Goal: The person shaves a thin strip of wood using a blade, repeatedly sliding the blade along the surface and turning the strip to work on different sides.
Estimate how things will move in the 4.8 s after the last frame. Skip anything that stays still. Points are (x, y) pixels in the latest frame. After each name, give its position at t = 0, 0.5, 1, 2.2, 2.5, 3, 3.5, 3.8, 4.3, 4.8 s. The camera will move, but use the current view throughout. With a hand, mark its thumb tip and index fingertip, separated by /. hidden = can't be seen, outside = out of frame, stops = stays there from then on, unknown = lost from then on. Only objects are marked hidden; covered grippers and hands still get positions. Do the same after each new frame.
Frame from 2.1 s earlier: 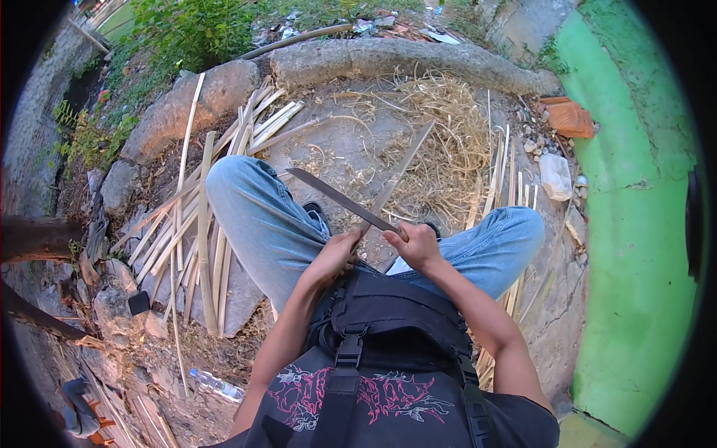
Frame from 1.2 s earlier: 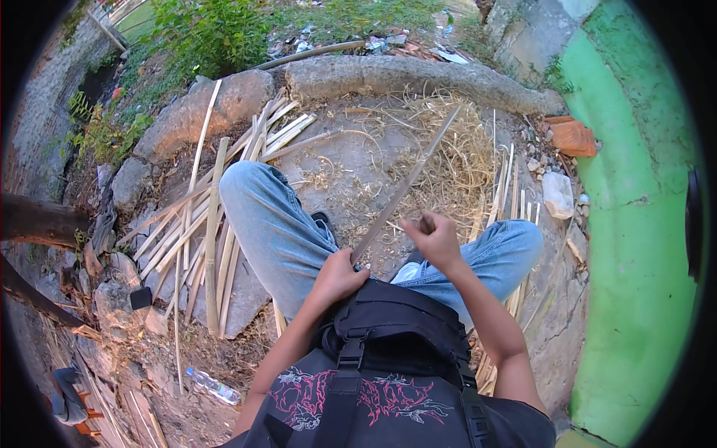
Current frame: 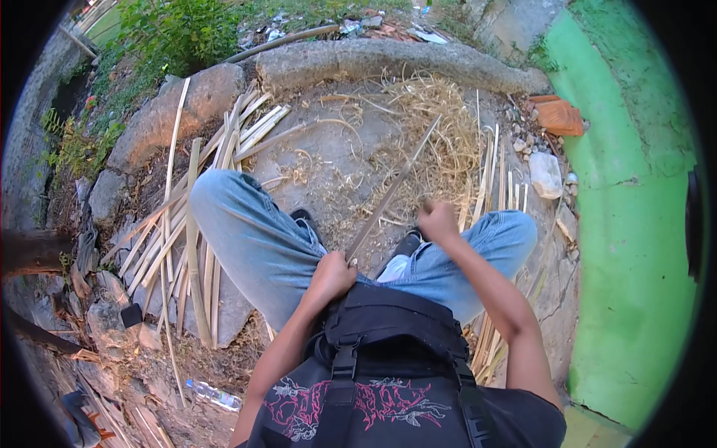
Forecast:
long dark machete: (412, 186) (441, 160) (391, 175) (348, 212) (377, 204) (376, 173) (432, 149) (492, 126) (474, 126) (380, 191)
long flat bamboo strip: (376, 213) (381, 213) (379, 210) (370, 200) (366, 202) (371, 202) (369, 206) (362, 199) (355, 248) (357, 227)
left hand: (351, 265)/(346, 264) (350, 268)/(345, 265) (350, 267)/(344, 265) (342, 230)/(343, 260) (346, 236)/(343, 260) (344, 239)/(341, 264) (345, 243)/(340, 267) (329, 237)/(325, 266) (331, 258)/(324, 251) (358, 230)/(358, 246)
right hand: (414, 214)/(417, 218) (436, 189)/(438, 194) (434, 195)/(437, 196) (392, 243)/(402, 244) (392, 227)/(397, 224) (414, 193)/(420, 196) (447, 165)/(450, 170) (475, 145)/(462, 154) (434, 173)/(423, 171) (410, 228)/(429, 238)

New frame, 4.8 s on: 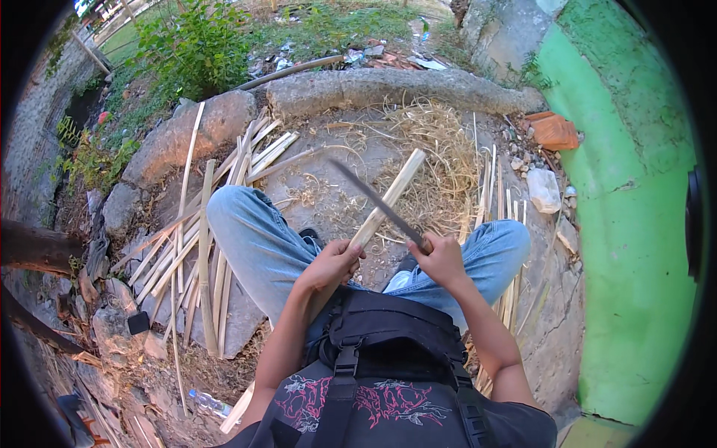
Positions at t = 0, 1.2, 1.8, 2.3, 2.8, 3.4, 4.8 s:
long dark machete: (382, 206) (393, 188) (368, 208) (374, 214) (411, 192) (375, 211) (422, 184)
right hand: (410, 240)/(428, 249) (410, 227)/(413, 227) (411, 223)/(414, 224) (412, 233)/(417, 233) (414, 232)/(422, 243) (404, 245)/(410, 248) (428, 214)/(433, 215)

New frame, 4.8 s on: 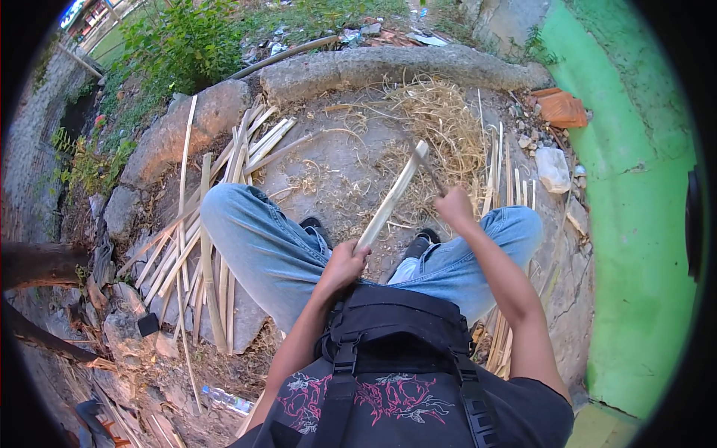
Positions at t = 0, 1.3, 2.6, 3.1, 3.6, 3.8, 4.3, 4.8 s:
long dark machete: (427, 166) (412, 157) (386, 170) (355, 197) (349, 210) (377, 167) (369, 177) (479, 147)
long flat bamboo strip: (371, 232) (369, 226) (363, 215) (350, 214) (355, 220) (355, 217) (361, 214) (368, 215)
left hand: (367, 244)/(367, 252) (362, 243)/(362, 252) (350, 223)/(354, 246) (344, 214)/(345, 237) (344, 222)/(346, 243) (347, 224)/(348, 246) (354, 234)/(348, 249) (355, 228)/(355, 252)
right hand: (435, 198)/(440, 199) (429, 203)/(433, 204) (416, 204)/(420, 208) (400, 215)/(404, 214) (394, 217)/(398, 215) (405, 206)/(408, 206) (407, 207)/(407, 205) (459, 171)/(459, 176)

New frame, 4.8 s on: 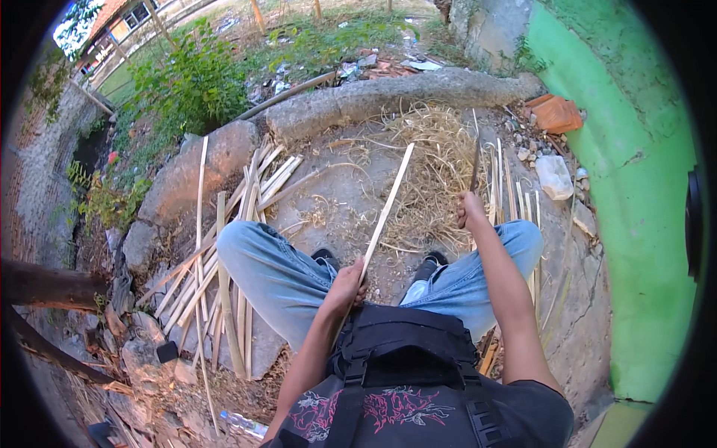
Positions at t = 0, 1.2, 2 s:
long dark machete: (475, 168) (432, 196) (416, 171)
long flat bamboo strip: (373, 242) (375, 253) (377, 262)
left hand: (362, 255)/(363, 278) (374, 273)/(371, 282) (380, 277)/(374, 284)
right hand: (458, 194)/(459, 199) (429, 226)/(431, 235) (401, 220)/(403, 217)

